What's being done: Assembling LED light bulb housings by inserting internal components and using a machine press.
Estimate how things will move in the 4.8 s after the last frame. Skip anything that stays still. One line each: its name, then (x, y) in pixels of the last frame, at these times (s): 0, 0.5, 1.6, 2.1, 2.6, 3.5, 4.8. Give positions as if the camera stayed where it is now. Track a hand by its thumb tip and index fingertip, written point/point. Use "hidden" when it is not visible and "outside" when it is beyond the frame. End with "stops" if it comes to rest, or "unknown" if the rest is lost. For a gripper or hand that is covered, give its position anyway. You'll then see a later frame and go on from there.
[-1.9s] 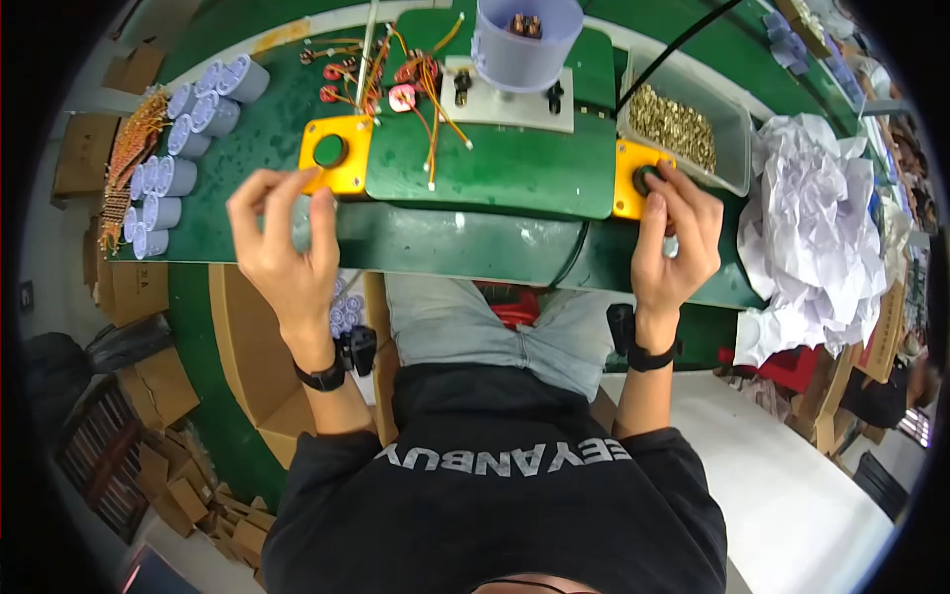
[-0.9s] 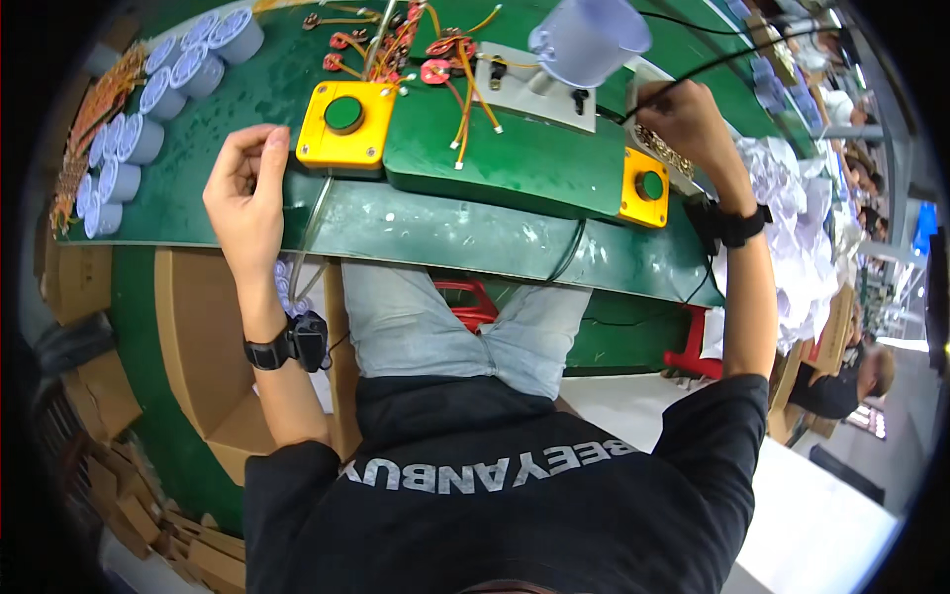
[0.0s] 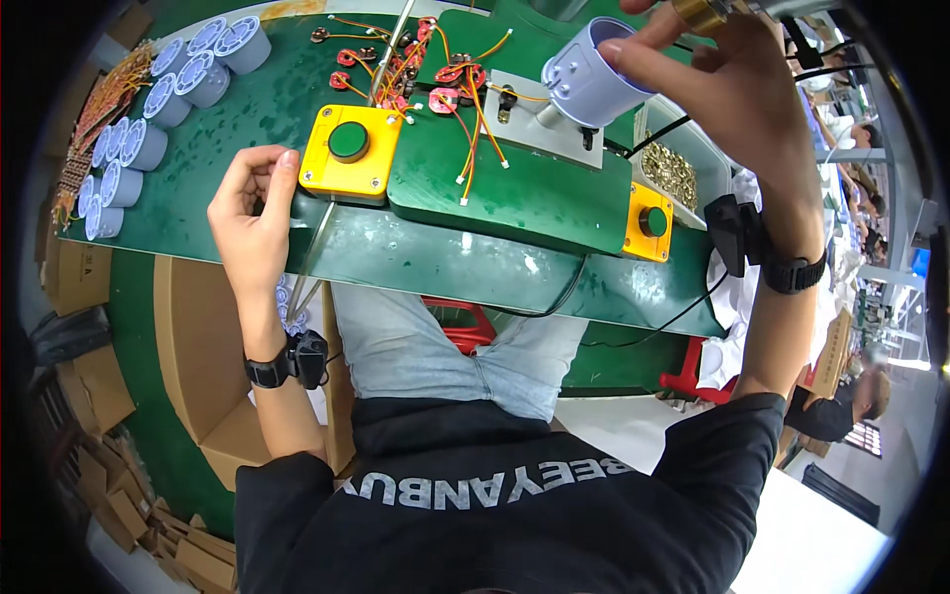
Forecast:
lavender plastic housing: (597, 73) (597, 73) (590, 46) (525, 325) (531, 274) stops
pink motor stator with orange wires: (444, 101) (444, 101) (444, 101) (444, 101) (444, 101) (556, 340) hidden
left hand: (286, 154)/(286, 153) (314, 183)/(300, 133) (609, 104)/outside (530, 378)/(541, 304) (449, 179)/(438, 161) (538, 432)/(526, 423) outside
right hand: (615, 52)/(650, 61) (715, 78)/(710, 71) (667, 255)/(682, 246) (659, 251)/(676, 243) (663, 250)/(679, 243) (562, 378)/(545, 308) (684, 268)/(682, 238)

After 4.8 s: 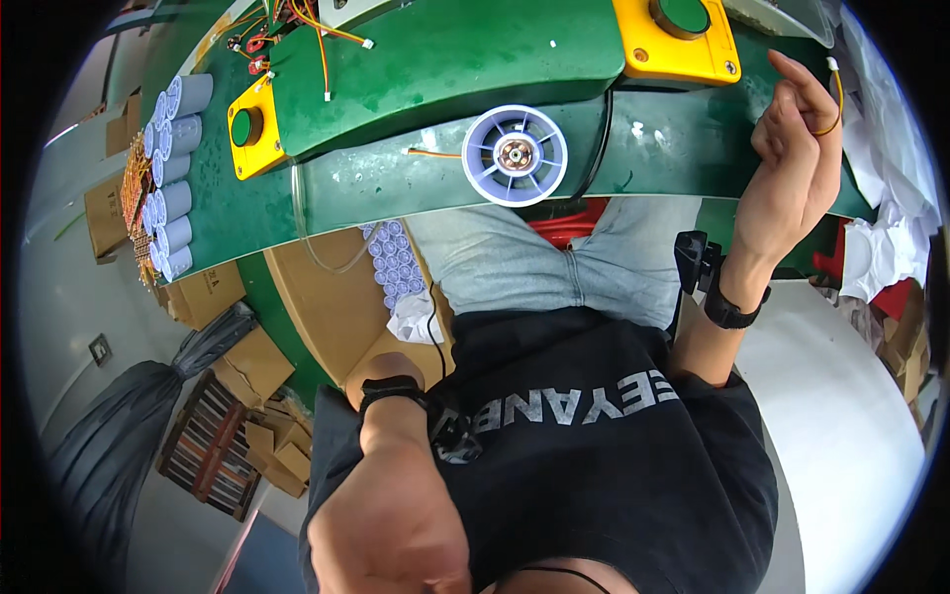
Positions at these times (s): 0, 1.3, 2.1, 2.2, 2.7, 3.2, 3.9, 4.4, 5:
lavender plastic housing: (188, 95) (188, 95) (200, 59) (219, 60) (212, 299) (462, 297) (479, 288) (508, 284) (525, 319)
pink motor stator with orange wires: hidden hidden hidden hidden hidden (643, 287) (625, 297) (634, 260) hidden
left hand: outside (162, 97)/(127, 78) (216, 80)/(186, 60) (226, 73)/(196, 52) (264, 262)/(151, 215) (520, 280)/(468, 233) (535, 286)/(482, 227) (538, 272)/(513, 202) (553, 305)/(544, 213)
right hand: (790, 104)/(773, 55) (794, 106)/(770, 49) (771, 87)/(775, 48) (783, 92)/(787, 53) (796, 151)/(792, 109) (598, 290)/(591, 260) (562, 318)/(551, 291) (606, 267)/(587, 209) (564, 330)/(554, 297)

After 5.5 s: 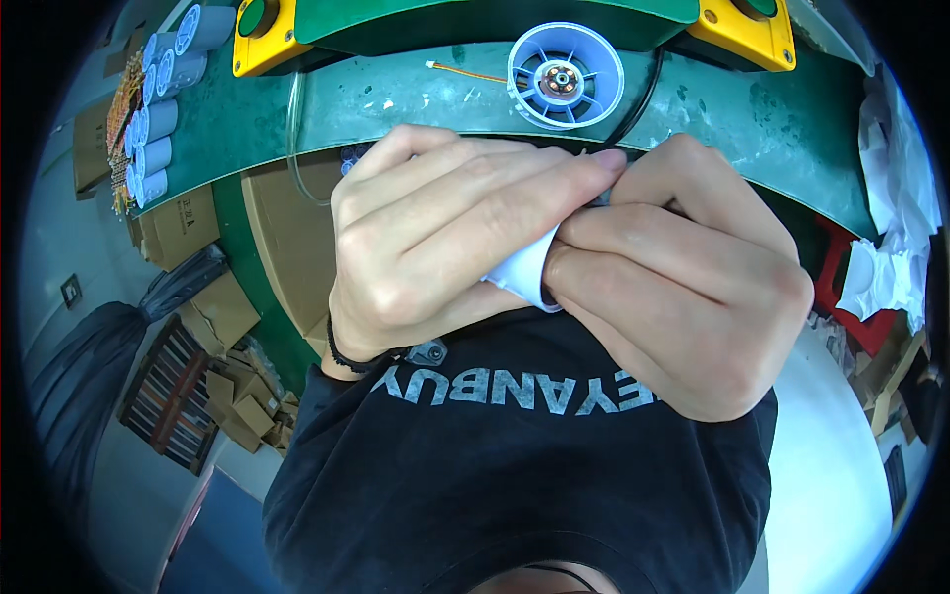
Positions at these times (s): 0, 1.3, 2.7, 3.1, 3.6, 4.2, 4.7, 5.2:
lavender plastic housing: (528, 270) (413, 91) hidden hidden hidden hidden hidden hidden
left hand: (564, 262)/(579, 153) (480, 120)/(367, 72) unknown
right hand: (558, 280)/(559, 245) (810, 85)/(815, 69) (771, 76)/(777, 78) (776, 78)/(786, 68) (728, 69)/(794, 28) (740, 42)/(757, 5) (769, 39)/(763, 5) (786, 40)/(771, 14)

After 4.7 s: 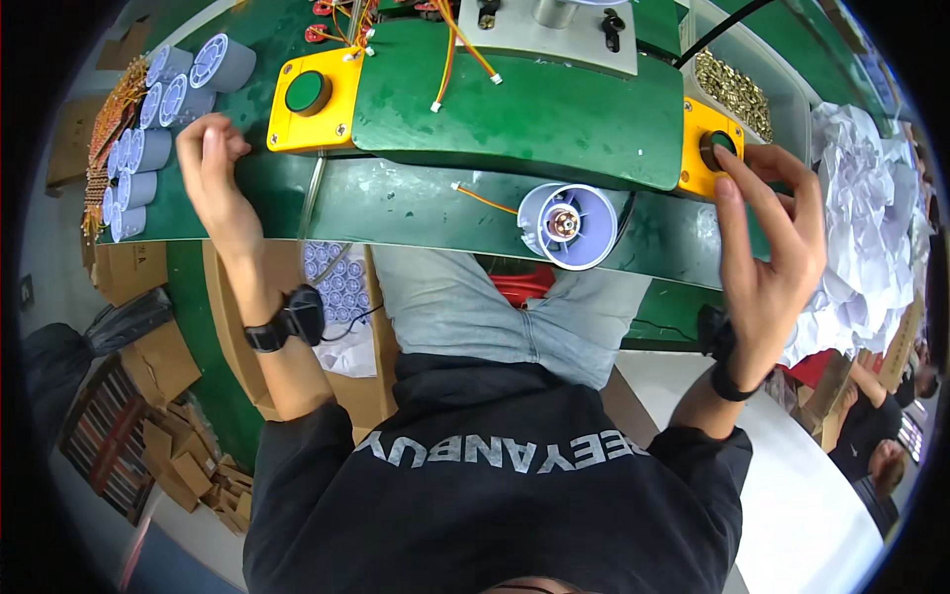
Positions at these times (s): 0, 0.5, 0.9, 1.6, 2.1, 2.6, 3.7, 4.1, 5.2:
lavender plastic housing: outside outside outside outside outside outside outside outside (440, 250)
left hand: (235, 125)/(237, 98) (342, 150)/(330, 79) (256, 129)/(268, 83) (266, 117)/(274, 114) (274, 114)/(283, 113) (279, 111)/(285, 112) (320, 108)/(315, 89) (302, 118)/(291, 90) (482, 278)/(441, 216)
right hand: (729, 182)/(731, 156) (742, 185)/(735, 163) (764, 168)/(755, 147) (756, 91)/(744, 75) (814, 94)/(807, 75) outside (767, 133)/(756, 138) (777, 221)/(754, 216) (759, 216)/(738, 214)

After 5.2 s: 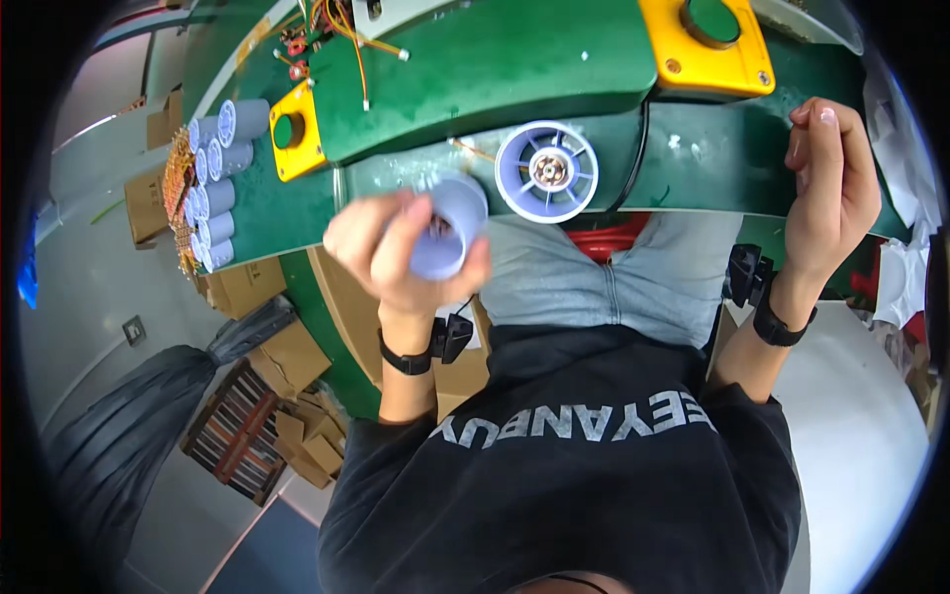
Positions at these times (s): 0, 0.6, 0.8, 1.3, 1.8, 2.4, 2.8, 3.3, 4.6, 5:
lavender plastic housing: (442, 227) (426, 188) stops
pink motor stator with orange wires: (439, 226) (425, 189) stops
left hand: (502, 244)/(416, 198) outside outside outside outside outside outside outside (283, 139)/(224, 129) (293, 129)/(250, 123)
right hand: (816, 107)/(792, 110) (816, 92)/(791, 110) (818, 100)/(794, 116) (819, 101)/(797, 117) (821, 99)/(798, 116) (811, 95)/(787, 115) (788, 97)/(775, 109) (768, 91)/(763, 103) (318, 22)/(293, 19) (359, 2)/outside

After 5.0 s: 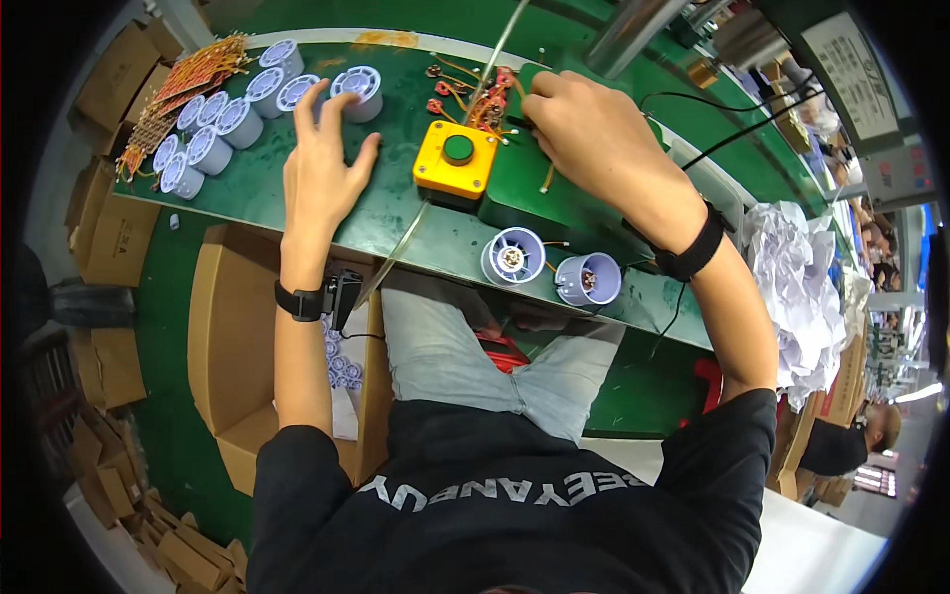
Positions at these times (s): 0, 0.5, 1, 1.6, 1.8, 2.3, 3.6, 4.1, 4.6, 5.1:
lavender plastic housing: (356, 94) (252, 264) hidden hidden hidden (575, 308) (578, 307) (595, 331) (597, 341) (592, 332)
pink motor stator with orange wires: hidden hidden hidden (739, 223) (735, 222) (654, 285) (665, 312) hidden hidden hidden
left hand: (373, 137)/(351, 98) (208, 240)/(220, 149) outside outside outside (585, 321)/(585, 202) (586, 297)/(602, 255) (598, 307)/(619, 276) (620, 327)/(633, 293) (606, 317)/(619, 284)
right hand: (543, 121)/(537, 108) (585, 142)/(589, 123) (686, 224)/(703, 202) (715, 227)/(724, 203) (710, 227)/(720, 201) (650, 307)/(653, 283) (660, 337)/(671, 296) (605, 338)/(615, 311) (603, 356)/(612, 328) (600, 344)/(611, 323)

